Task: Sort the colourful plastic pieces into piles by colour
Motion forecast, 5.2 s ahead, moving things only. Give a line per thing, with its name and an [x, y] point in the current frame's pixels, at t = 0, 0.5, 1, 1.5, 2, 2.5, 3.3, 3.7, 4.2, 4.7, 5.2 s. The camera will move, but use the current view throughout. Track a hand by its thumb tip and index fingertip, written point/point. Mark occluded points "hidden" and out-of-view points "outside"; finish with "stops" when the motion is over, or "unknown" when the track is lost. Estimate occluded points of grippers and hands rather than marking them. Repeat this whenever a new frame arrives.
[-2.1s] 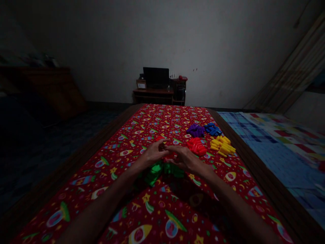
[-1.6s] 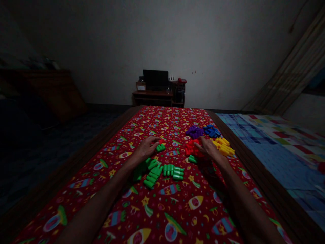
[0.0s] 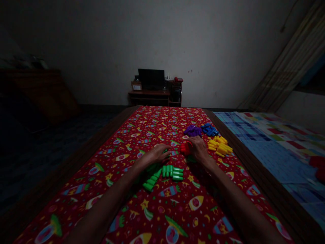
red plastic block: hidden hidden hidden hidden hidden hidden [205, 163] [205, 163] [204, 164] [195, 147] hidden
green plastic block: [165, 152] [166, 155] [166, 155] [162, 156] [158, 162] stops
left hand: [170, 153]/[171, 150] [193, 173]/[196, 167] [189, 175]/[192, 172] [149, 172]/[154, 165] [143, 164]/[147, 153] [136, 151]/[142, 149] [139, 152]/[144, 153] [140, 152]/[144, 153] [140, 153]/[144, 153] [140, 153]/[144, 153] [148, 161]/[152, 154]
right hand: [189, 144]/[185, 142] [200, 131]/[195, 130] [196, 133]/[191, 133] [160, 170]/[158, 157] [163, 161]/[160, 152] [193, 134]/[198, 141] [198, 137]/[202, 145] [198, 139]/[198, 148] [205, 169]/[201, 161] [196, 149]/[193, 142] [161, 194]/[156, 174]

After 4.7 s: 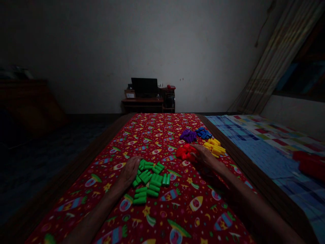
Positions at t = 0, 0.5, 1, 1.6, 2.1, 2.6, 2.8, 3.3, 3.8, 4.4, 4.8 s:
green plastic block: hidden hidden [172, 176] [206, 170] stops
pile of red blocks: [186, 152] [186, 152] [186, 152] [186, 152] [186, 152] [186, 152] [186, 152] [186, 152] [186, 152] [182, 146] [185, 147]
left hand: [138, 160]/[142, 160] [147, 168]/[150, 160] [149, 170]/[151, 162] [149, 169]/[151, 163] [147, 171]/[150, 164] [145, 172]/[149, 165] [146, 171]/[149, 164] [146, 172]/[149, 164] [146, 172]/[149, 164] [148, 170]/[150, 164] [148, 170]/[150, 164]
right hand: [192, 152]/[189, 146] [162, 198]/[156, 179] [176, 178]/[169, 173] [205, 162]/[201, 153] [186, 142]/[189, 131] unknown

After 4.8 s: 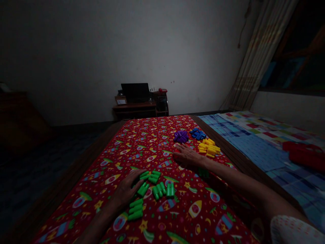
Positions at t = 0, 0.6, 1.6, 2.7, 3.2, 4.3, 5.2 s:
green plastic block: [171, 190] [170, 191] [210, 164] [210, 166] hidden hidden hidden
green plastic block: [159, 190] [159, 190] [159, 190] [159, 190] [178, 190] [201, 173] hidden
green plastic block: hidden hidden [165, 182] [164, 174] [205, 169] hidden hidden
green plastic block: hidden hidden hidden hidden [138, 178] [140, 174] [187, 185]
left hand: [143, 180]/[146, 172] [144, 180]/[146, 172] [163, 184]/[163, 175] [168, 178]/[169, 166] [182, 196]/[185, 183] [147, 170]/[147, 165] [176, 180]/[179, 176]
right hand: [176, 159]/[173, 155] [168, 186]/[162, 181] [210, 161]/[208, 162] [198, 173]/[193, 170] [202, 170]/[199, 169] [204, 165]/[198, 163] [193, 181]/[186, 177]

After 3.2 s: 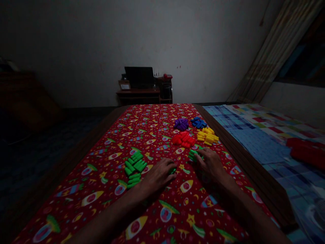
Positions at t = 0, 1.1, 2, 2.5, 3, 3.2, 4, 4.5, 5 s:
green plastic block: [172, 170] [196, 157] hidden hidden hidden hidden hidden hidden hidden
green plastic block: [136, 157] [138, 154] [179, 165] [202, 151] hidden hidden hidden hidden hidden
green plastic block: [141, 165] [141, 165] [141, 165] [143, 166] [173, 169] [191, 156] hidden hidden hidden
green plastic block: [134, 180] [134, 180] [134, 180] [134, 180] [134, 180] [134, 180] [167, 178] [190, 156] hidden
green plastic block: hidden hidden [129, 170] [129, 170] [129, 170] [129, 170] [129, 170] [133, 162] [158, 174]
left hand: [175, 175]/[179, 165] [145, 151]/[146, 147] [170, 161]/[174, 158] [144, 167]/[148, 161] [176, 172]/[177, 151] [169, 173]/[174, 158] [169, 173]/[170, 159] [142, 163]/[143, 156] [160, 172]/[160, 157]
right hand: [196, 154]/[194, 154] [199, 151]/[194, 149] [186, 163]/[180, 159] [209, 153]/[206, 153] [179, 172]/[173, 165] [193, 155]/[189, 153] [174, 181]/[167, 171] [189, 158]/[189, 157] [175, 173]/[171, 165]

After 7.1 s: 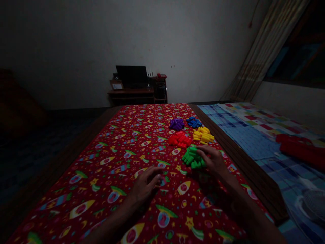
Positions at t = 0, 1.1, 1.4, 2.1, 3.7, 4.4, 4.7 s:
pile of red blocks: [179, 140] [179, 140] [179, 140] [179, 140] [179, 144] [176, 148] [178, 150]
pile of purple blocks: [177, 124] [177, 124] [177, 124] [177, 124] [165, 128] [156, 140] [149, 148]
pile of blue blocks: [194, 123] [194, 123] [194, 123] [194, 123] [171, 122] [158, 130] [154, 138]
pile of yellow blocks: [203, 136] [203, 136] [203, 136] [203, 136] [191, 137] [188, 138] [189, 137]
left hand: [161, 176]/[164, 172] [116, 158]/[120, 156] [110, 158]/[114, 156] [110, 158]/[114, 155] unknown
right hand: [197, 152]/[194, 151] [219, 141]/[219, 151] [218, 142]/[217, 151] [217, 142]/[217, 151] [174, 114]/[168, 120] [155, 124]/[151, 131] [184, 113]/[178, 119]

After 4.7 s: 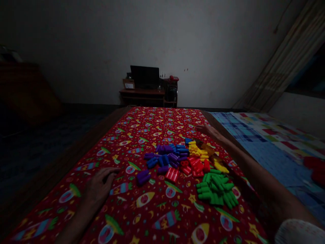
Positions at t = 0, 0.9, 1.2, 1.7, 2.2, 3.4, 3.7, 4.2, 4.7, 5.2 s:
pile of green blocks: [217, 188] [217, 178] [185, 163] [159, 179] [159, 177] hidden hidden hidden hidden hidden
pile of red blocks: [190, 168] [179, 170] [163, 167] [156, 167] [157, 165] hidden hidden hidden hidden hidden
pile of purple blocks: [161, 161] [161, 161] [148, 166] [147, 159] [145, 153] hidden hidden hidden hidden hidden
pile of blue blocks: [172, 155] [172, 155] [160, 157] [172, 147] [164, 147] hidden hidden hidden hidden hidden
pile of yellow blocks: [205, 155] [186, 153] [189, 155] [173, 152] [165, 154] hidden hidden hidden hidden hidden
heap of mixed-colour blocks: hidden hidden hidden hidden hidden [142, 166] [139, 169] [133, 164] [137, 165] [126, 177]
left hand: [115, 173]/[118, 172] [216, 192]/[213, 187] [190, 178]/[191, 175] [151, 170]/[154, 165] [146, 187]/[139, 160] [145, 184]/[137, 156] [150, 210]/[146, 174] [148, 183]/[152, 168] [117, 156]/[118, 147] [122, 140]/[131, 137]
right hand: [202, 125]/[193, 130] [209, 138]/[196, 140] [220, 169]/[212, 161] [168, 158]/[165, 148] [184, 136]/[180, 138] [150, 172]/[147, 151] [141, 154]/[141, 140] [158, 196]/[150, 178] [152, 133]/[152, 134] [129, 146]/[123, 148]

